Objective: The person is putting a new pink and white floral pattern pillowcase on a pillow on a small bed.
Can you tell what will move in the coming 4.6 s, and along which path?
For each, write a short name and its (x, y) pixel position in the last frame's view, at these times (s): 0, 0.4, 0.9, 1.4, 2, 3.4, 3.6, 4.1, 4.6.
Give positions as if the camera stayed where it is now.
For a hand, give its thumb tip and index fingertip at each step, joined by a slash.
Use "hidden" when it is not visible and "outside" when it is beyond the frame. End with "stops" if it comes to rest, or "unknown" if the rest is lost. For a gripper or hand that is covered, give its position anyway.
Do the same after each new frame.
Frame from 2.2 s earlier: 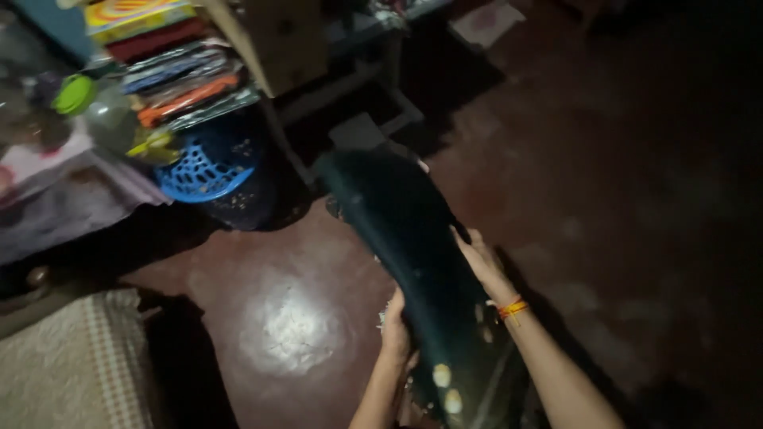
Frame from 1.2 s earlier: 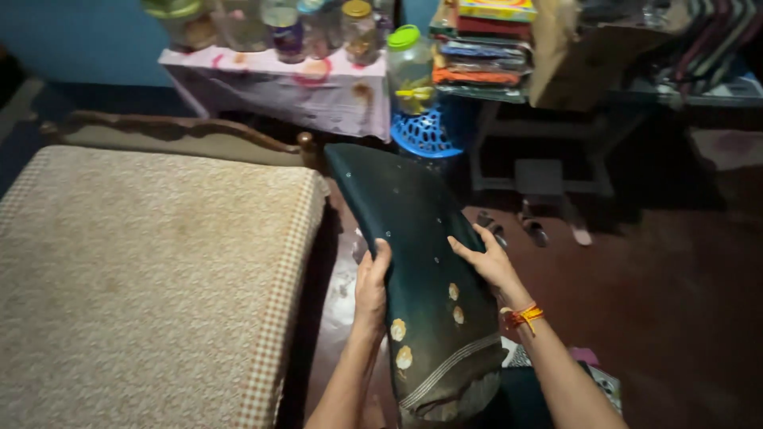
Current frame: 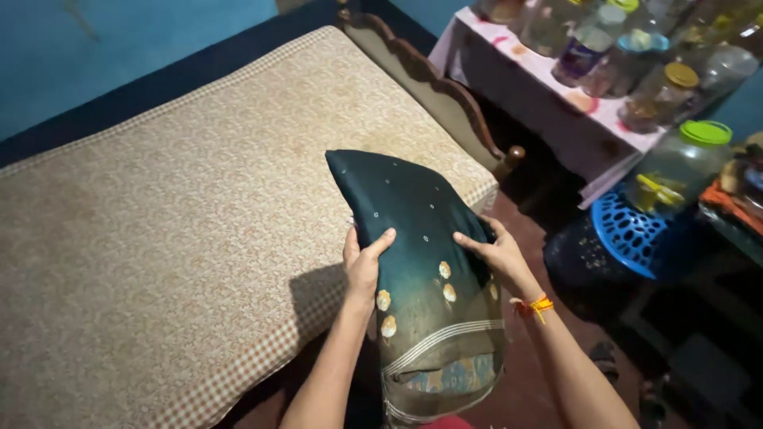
dark green pillow: (427, 280) (360, 253) (334, 230) (319, 184) (282, 164) stops
pink and white floral pillowcase: hidden hidden hidden (266, 142) (308, 152) (285, 124) (282, 121) (292, 163) (311, 153)
left hand: (392, 232)/(382, 219) (327, 209)/(319, 199) (293, 187)/(291, 179) (294, 146)/(285, 139) (328, 152)/(328, 149) (285, 163)/(281, 169) (280, 140)/(279, 144) (293, 136)/(294, 135) (302, 178)/(300, 175)
right hand: (457, 238)/(475, 221) (399, 218)/(419, 203) (371, 195)/(388, 183) (339, 160)/(347, 167) (332, 158)/(324, 161) (300, 63)/(296, 61) (303, 97)/(302, 93) (300, 139)/(302, 141) (307, 111)/(303, 112)

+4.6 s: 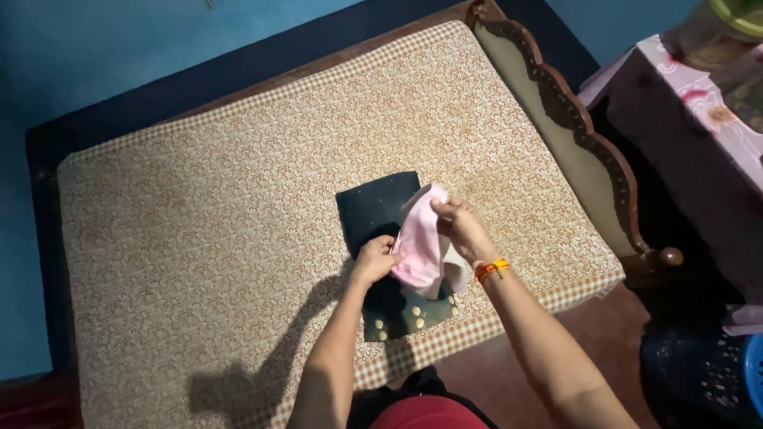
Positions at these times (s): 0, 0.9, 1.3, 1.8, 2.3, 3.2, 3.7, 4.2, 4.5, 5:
dark green pillow: (381, 238) (381, 238) (381, 238) (381, 238) (381, 238) (381, 238) (392, 247) (389, 243) (419, 242) (423, 232)
pink and white floral pillowcase: (423, 241) (426, 254) (433, 251) (402, 242) (306, 259) (329, 270) (340, 276) (334, 276) (320, 264) (320, 264)
left hand: (403, 256)/(400, 249) (424, 221)/(427, 204) (414, 208)/(401, 211) (349, 216)/(345, 222) (268, 216)/(274, 213) (376, 280)/(377, 281) (394, 289)/(393, 289) (372, 292)/(373, 291) (346, 273)/(341, 274) (366, 251)/(372, 249)
right hand: (435, 202)/(429, 201) (440, 217)/(436, 217) (452, 228)/(451, 216) (432, 210)/(430, 210) (344, 205)/(347, 207) (407, 260)/(415, 248) (428, 295)/(442, 285) (412, 279)/(414, 282) (453, 241)/(461, 241) (422, 250)/(414, 253)

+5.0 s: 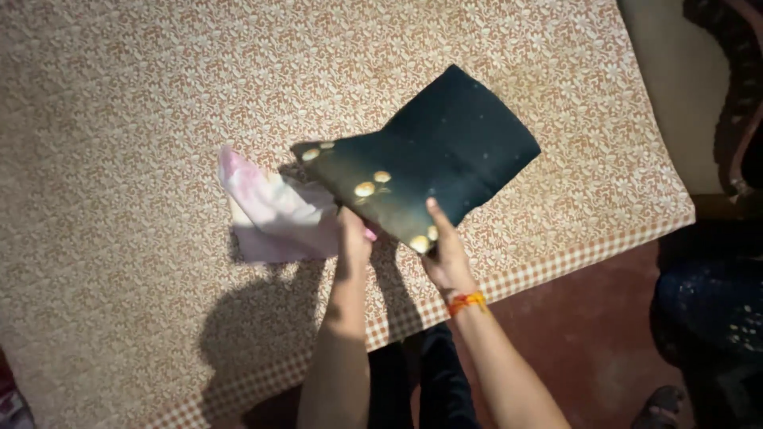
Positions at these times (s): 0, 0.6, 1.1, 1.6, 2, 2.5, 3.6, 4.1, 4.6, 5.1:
dark green pillow: (429, 161) (423, 178) (413, 178) (417, 173) (417, 172) (413, 162) (417, 180) stops
pink and white floral pillowcase: (280, 214) (268, 219) (275, 231) (275, 226) (267, 217) (258, 197) (376, 91) (332, 124) (339, 158) (287, 121)
left hand: (347, 193)/(355, 188) (321, 232)/(315, 228) (363, 267)/(353, 261) (378, 271)/(364, 269) (368, 242)/(359, 239) (347, 179)/(317, 153) (402, 105)/(398, 80) (369, 169)/(355, 164) (368, 227)/(369, 218) (199, 128)/(206, 140)
right hand: (433, 202)/(419, 202) (419, 264)/(423, 258) (384, 247)/(378, 221) (402, 209)/(404, 178) (449, 198)/(451, 203) (451, 193)/(445, 192) (399, 109)/(388, 61) (396, 162)/(394, 105) (405, 151)/(401, 150) (335, 40)/(322, 50)

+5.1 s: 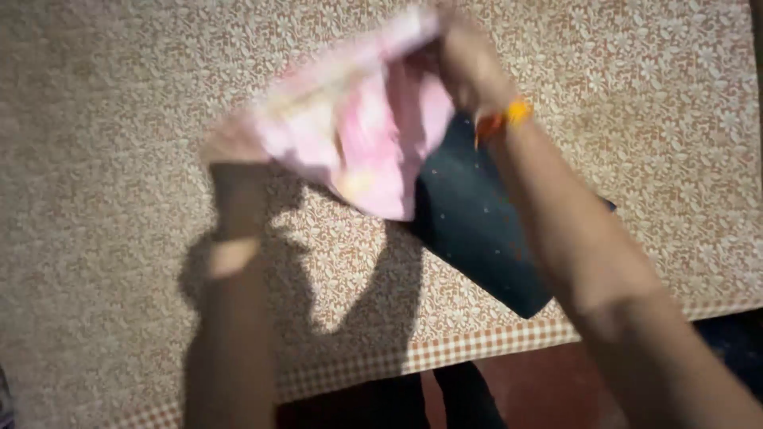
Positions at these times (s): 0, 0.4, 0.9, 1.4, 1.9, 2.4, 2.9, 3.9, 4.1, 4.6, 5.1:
dark green pillow: (483, 209) (483, 209) (483, 209) (482, 220) (428, 253) (433, 256) (433, 256) (421, 256) stops
pink and white floral pillowcase: (352, 119) (275, 19) (354, 101) (366, 109) (366, 109) (366, 109) (366, 110) (365, 122) (362, 119) (354, 124) (347, 126)
left hand: (250, 114)/(255, 128) (262, 117)/(265, 111) (354, 193)/(346, 180) (405, 226)/(390, 223) (370, 247)/(361, 241) (375, 215)/(364, 179) (352, 164)/(344, 177) (338, 190)/(328, 181) (332, 185)/(321, 175) (334, 195)/(328, 203) (346, 195)/(333, 179)
right hand: (436, 33)/(415, 42) outside (472, 125)/(470, 107) (476, 148)/(502, 145) (471, 222)/(482, 236) (443, 204)/(448, 168) (423, 189)/(422, 148) (357, 177)/(373, 151) (361, 188)/(376, 157) (367, 193)/(385, 164) (362, 184)/(368, 156)

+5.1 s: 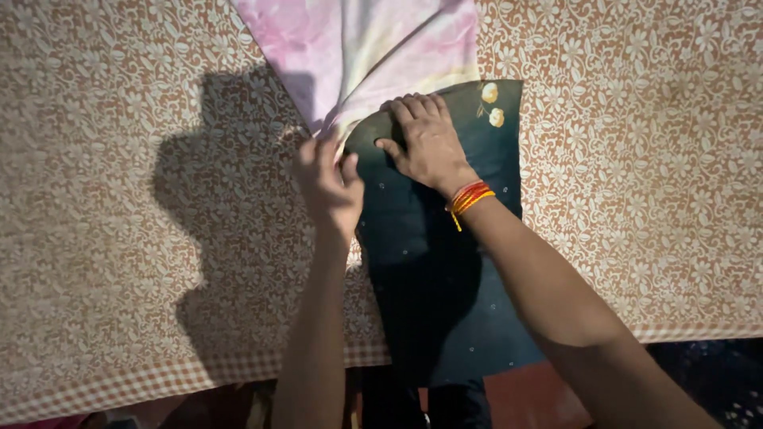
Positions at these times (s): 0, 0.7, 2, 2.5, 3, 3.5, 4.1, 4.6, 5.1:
dark green pillow: (441, 232) (440, 233) (473, 263) (476, 259) (458, 260) (452, 249) (442, 245) (449, 244) (469, 245)
pink and white floral pillowcase: (364, 54) (359, 34) (364, 13) (368, 16) (375, 42) (380, 52) (381, 69) (370, 80) (371, 70)
left hand: (355, 154)/(340, 130) (349, 112)/(346, 117) (461, 111)/(452, 107) (460, 93)/(450, 100) (516, 145)/(522, 141) (426, 178)/(439, 143) (328, 170)/(332, 148) (350, 211)/(348, 181) (485, 138)/(495, 106)
right hand: (378, 141)/(389, 102) (468, 114)/(501, 91) (471, 192)/(487, 142) (477, 181)/(494, 136) (474, 171)/(479, 143) (475, 171)/(513, 139) (421, 221)/(432, 172) (471, 184)/(508, 148) (481, 201)/(494, 166)

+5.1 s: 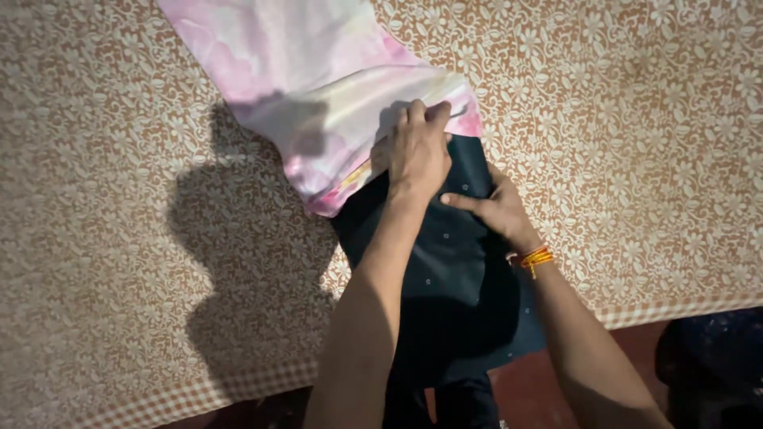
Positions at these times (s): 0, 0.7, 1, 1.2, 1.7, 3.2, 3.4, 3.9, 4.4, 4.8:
dark green pillow: (441, 244) (435, 276) (422, 267) (409, 262) (401, 277) (458, 288) (465, 292) (433, 280) (456, 283) (450, 291)
pink and white floral pillowcase: (328, 89) (344, 99) (347, 107) (343, 100) (339, 108) (368, 125) (376, 130) (364, 138) (368, 128) (370, 129)
left hand: (441, 140)/(446, 109) (437, 235)/(455, 195) (347, 221)/(346, 182) (332, 216)/(315, 196) (319, 238)/(319, 225) (374, 269)/(364, 248) (374, 271)/(366, 248) (381, 273)/(376, 258) (440, 213)/(447, 200) (438, 207)/(441, 199)
right hand: (446, 200)/(457, 165) (452, 193)/(458, 159) (448, 193)/(466, 173) (425, 216)/(446, 179) (352, 213)/(333, 189) (366, 303)/(410, 244) (375, 284)/(409, 226) (440, 254)/(449, 212) (471, 245)/(480, 220) (458, 259)/(469, 235)

